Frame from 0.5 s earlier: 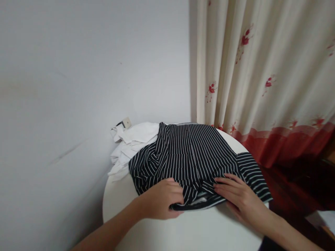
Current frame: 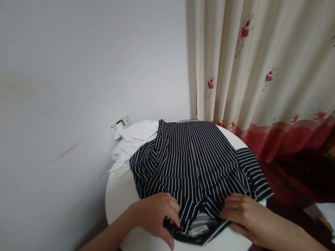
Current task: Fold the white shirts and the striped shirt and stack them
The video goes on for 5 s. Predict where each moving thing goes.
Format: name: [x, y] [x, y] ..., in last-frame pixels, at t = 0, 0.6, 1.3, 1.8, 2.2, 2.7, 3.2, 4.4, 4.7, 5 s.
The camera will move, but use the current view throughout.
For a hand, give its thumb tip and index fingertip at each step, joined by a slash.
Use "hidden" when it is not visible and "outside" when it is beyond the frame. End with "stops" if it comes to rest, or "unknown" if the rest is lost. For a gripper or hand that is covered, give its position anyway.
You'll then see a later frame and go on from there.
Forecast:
black shirt with white stripes: [193, 166] [195, 172] [193, 171] [194, 169] [193, 168] [196, 166] [205, 169] stops
left hand: outside/[179, 235] [187, 236]/[197, 203] [147, 156]/[145, 148] [137, 158]/[140, 154] [157, 151]/[158, 147] [172, 157]/[176, 153] [180, 151]/[182, 146] [179, 137]/[176, 133] [179, 131]/[175, 129] [182, 130]/[177, 127]

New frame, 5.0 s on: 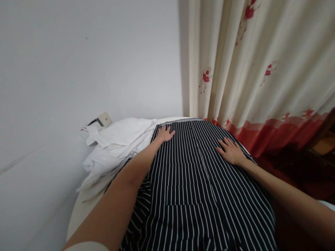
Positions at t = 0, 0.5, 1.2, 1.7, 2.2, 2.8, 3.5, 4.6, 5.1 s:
black shirt with white stripes: [199, 176] [197, 173] [200, 179] [199, 179] [200, 183] [203, 184] [204, 184] [205, 194] [205, 189]
left hand: [174, 131]/[169, 127] [174, 127]/[172, 122] [171, 157]/[172, 147] [125, 156]/[127, 155] [121, 181]/[117, 188] [71, 202]/[73, 198] [99, 198]/[88, 189] outside [85, 207]/[94, 202]
right hand: [217, 148]/[219, 140] [217, 147]/[219, 139] [216, 145]/[218, 138] [217, 146]/[219, 139] [218, 146]/[220, 139] [219, 146]/[220, 141] [165, 200]/[158, 185] [158, 220]/[144, 213] [153, 245]/[142, 214]

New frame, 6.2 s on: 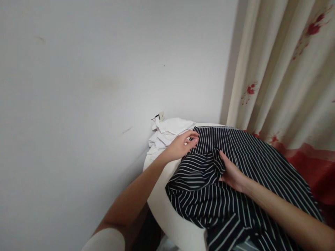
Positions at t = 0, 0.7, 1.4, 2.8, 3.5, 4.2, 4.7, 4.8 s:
black shirt with white stripes: [237, 178] [235, 181] [235, 181] [234, 183] [234, 186] stops
left hand: [198, 142]/[199, 138] [191, 157]/[195, 149] [189, 158]/[194, 158] [193, 168]/[200, 168] [208, 180]/[209, 167] [207, 195]/[216, 181] [213, 168]/[217, 162] [216, 167]/[219, 161]
right hand: [218, 153]/[207, 157] [221, 161]/[219, 151] [229, 153]/[227, 146] [217, 167]/[212, 158] [213, 168]/[213, 158] unknown

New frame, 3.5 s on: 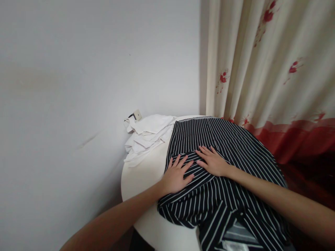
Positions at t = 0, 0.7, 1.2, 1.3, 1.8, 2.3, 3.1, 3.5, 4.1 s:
left hand: [194, 175]/[194, 162] [194, 192]/[201, 175] [196, 163]/[200, 156] [200, 161]/[202, 153] [203, 166]/[202, 154] [195, 159]/[193, 150] [202, 166]/[203, 154] [191, 151]/[194, 147] [200, 167]/[200, 155]

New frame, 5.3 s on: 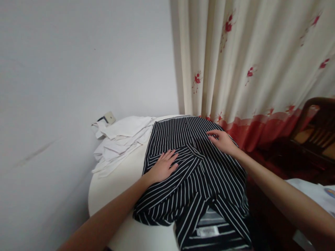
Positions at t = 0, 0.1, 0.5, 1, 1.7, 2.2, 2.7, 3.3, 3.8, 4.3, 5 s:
left hand: [177, 164]/[179, 155] [177, 164]/[179, 155] [176, 163]/[178, 154] [177, 163]/[178, 154] [177, 163]/[179, 154] [177, 164]/[179, 155] [178, 164]/[181, 154] [215, 166]/[222, 168] [204, 139]/[210, 138] [187, 152]/[197, 157] [186, 148]/[197, 149]
right hand: [210, 136]/[205, 134] [228, 135]/[224, 133] [241, 150]/[233, 139] [246, 157]/[241, 158] [260, 147]/[258, 148] [218, 140]/[213, 136] [221, 152]/[226, 155] [240, 156]/[236, 151] [251, 174]/[248, 171] [233, 147]/[229, 145] [227, 141]/[227, 143]

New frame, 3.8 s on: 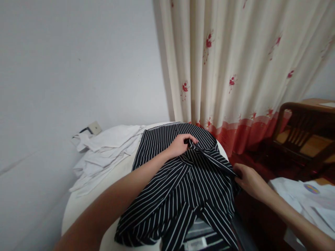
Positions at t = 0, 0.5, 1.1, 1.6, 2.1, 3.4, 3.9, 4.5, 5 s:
black shirt with white stripes: [180, 178] [180, 178] [180, 178] [181, 179] [181, 179] [182, 181] [183, 182] [184, 183] [184, 186]
left hand: [192, 146]/[196, 145] [177, 160]/[186, 165] [175, 156]/[186, 157] [186, 174]/[190, 171] [186, 173]/[189, 173] [188, 165]/[190, 155] [188, 168]/[189, 154] [162, 200]/[170, 181] outside/[199, 227]
right hand: [238, 178]/[235, 175] [220, 152]/[217, 150] [215, 147]/[216, 148] [219, 150]/[218, 150] [231, 167]/[230, 164] [244, 183]/[238, 172] [243, 185]/[237, 173] [245, 188]/[238, 174] unknown

